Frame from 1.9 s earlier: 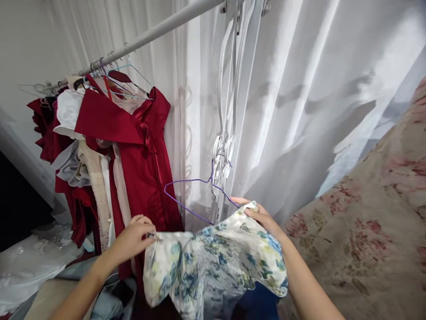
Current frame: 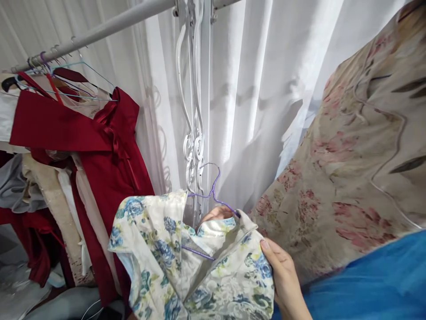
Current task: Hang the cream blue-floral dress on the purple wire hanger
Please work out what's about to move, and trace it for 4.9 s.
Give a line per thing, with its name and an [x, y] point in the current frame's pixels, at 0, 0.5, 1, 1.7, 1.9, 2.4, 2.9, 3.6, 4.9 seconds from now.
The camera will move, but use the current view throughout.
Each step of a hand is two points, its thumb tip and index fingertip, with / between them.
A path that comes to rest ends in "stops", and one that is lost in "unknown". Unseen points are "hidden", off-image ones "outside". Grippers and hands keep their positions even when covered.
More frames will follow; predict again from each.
cream blue-floral dress: [196, 276] [194, 266] [192, 257] [196, 258] [203, 252] [203, 258] [192, 254] [195, 229] [202, 312]
purple wire hanger: [210, 209] [192, 196] [196, 196] [192, 197] stops
right hand: [260, 244]/[251, 243] [243, 222]/[233, 220] [201, 278]/[203, 289] [190, 290]/[195, 300] [190, 289]/[193, 301] [199, 221]/[199, 227] [194, 212]/[194, 219] [186, 243]/[188, 250] [210, 286]/[212, 281]

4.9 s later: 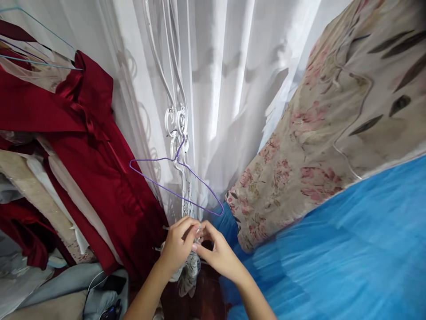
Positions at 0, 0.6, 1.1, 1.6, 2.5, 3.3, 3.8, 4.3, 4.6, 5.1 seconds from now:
cream blue-floral dress: [189, 262] [206, 267] [187, 225] [183, 226] [180, 215] hidden hidden [170, 239] [170, 224] [174, 217]
purple wire hanger: [176, 178] [176, 178] [176, 178] [176, 178] [178, 168] hidden hidden hidden [160, 168] [160, 168]
left hand: [195, 225]/[198, 232] [191, 262]/[191, 262] [184, 198]/[189, 200] [160, 218]/[155, 220] [152, 162]/[155, 163] unknown
right hand: [195, 243]/[197, 240] [228, 223]/[226, 230] [202, 171]/[196, 175] [200, 183]/[198, 185] [212, 197]/[206, 198] [216, 282]/[195, 289] [209, 268]/[199, 275] [179, 244]/[183, 249] [175, 239]/[182, 249] [175, 222]/[182, 238]

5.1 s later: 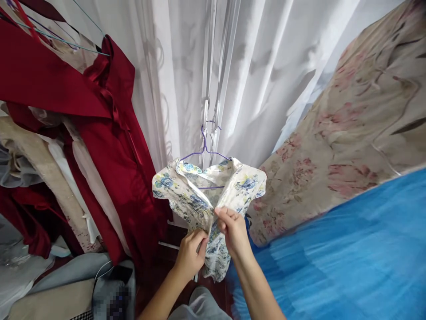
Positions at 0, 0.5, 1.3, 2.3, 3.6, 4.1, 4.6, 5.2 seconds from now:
cream blue-floral dress: [208, 206] [205, 212] [214, 200] [222, 205] [212, 193] [151, 250] [214, 228] [202, 213]
purple wire hanger: [204, 160] [204, 160] [204, 160] [204, 160] [202, 143] [155, 196] [231, 156] [211, 158]
left hand: [206, 239]/[208, 246] [192, 204]/[196, 192] unknown
right hand: [215, 210]/[222, 225] [211, 174]/[213, 183] [206, 203]/[210, 209] [235, 162]/[234, 163] [246, 155]/[246, 164] [209, 201]/[205, 190] [286, 184]/[279, 190] [240, 205]/[238, 204]

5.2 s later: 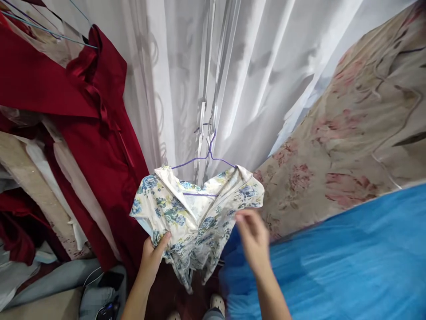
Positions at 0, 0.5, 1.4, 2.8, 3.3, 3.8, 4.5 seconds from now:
cream blue-floral dress: [196, 222] [196, 216] [201, 213] [203, 206] [211, 224] [203, 258] [216, 242]
left hand: [169, 232]/[167, 226] [177, 237]/[170, 227] [193, 245]/[195, 244] [169, 159]/[171, 158] [169, 191]/[169, 192] [212, 226]/[214, 226] [200, 226]/[196, 228]
right hand: [237, 217]/[235, 215] [197, 234]/[197, 241] [193, 241]/[198, 250] [202, 192]/[204, 197] [212, 213]/[212, 220] [205, 240]/[205, 243] [233, 174]/[234, 177]

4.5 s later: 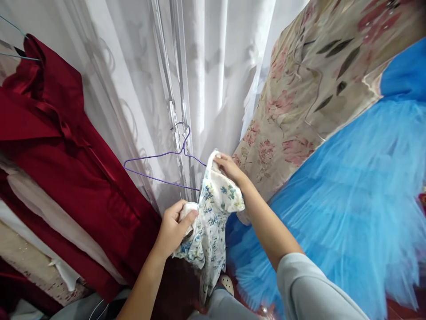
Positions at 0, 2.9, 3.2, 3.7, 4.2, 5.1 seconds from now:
cream blue-floral dress: [212, 222] [186, 222] [178, 216] [192, 208] [193, 204] [187, 202]
right hand: [213, 161]/[215, 163] [200, 223]/[200, 223] [189, 223]/[195, 227] [193, 233]/[199, 236] [195, 225]/[197, 231] [190, 209]/[191, 214]

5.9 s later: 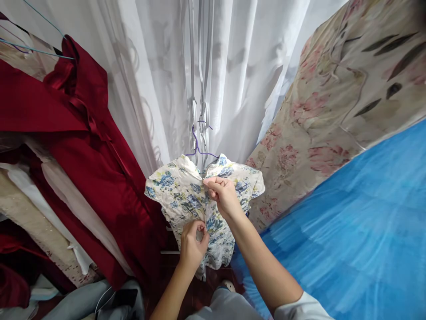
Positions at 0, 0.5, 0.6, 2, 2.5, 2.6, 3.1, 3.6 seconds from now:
cream blue-floral dress: [201, 206] [201, 202] [202, 203] [214, 245] [235, 273] [242, 254] [212, 218] [204, 205]
left hand: [203, 231]/[205, 230] [204, 231]/[206, 231] [203, 224]/[204, 222] [190, 207]/[192, 206] [221, 257]/[223, 255] [214, 249]/[211, 258] [174, 210]/[169, 208] [148, 162]/[153, 156]
right hand: [205, 181]/[206, 186] [206, 172]/[206, 177] [207, 173]/[207, 177] [213, 230]/[212, 218] [236, 234]/[239, 242] [249, 218]/[253, 223] [224, 163]/[221, 163] [227, 167]/[215, 159]

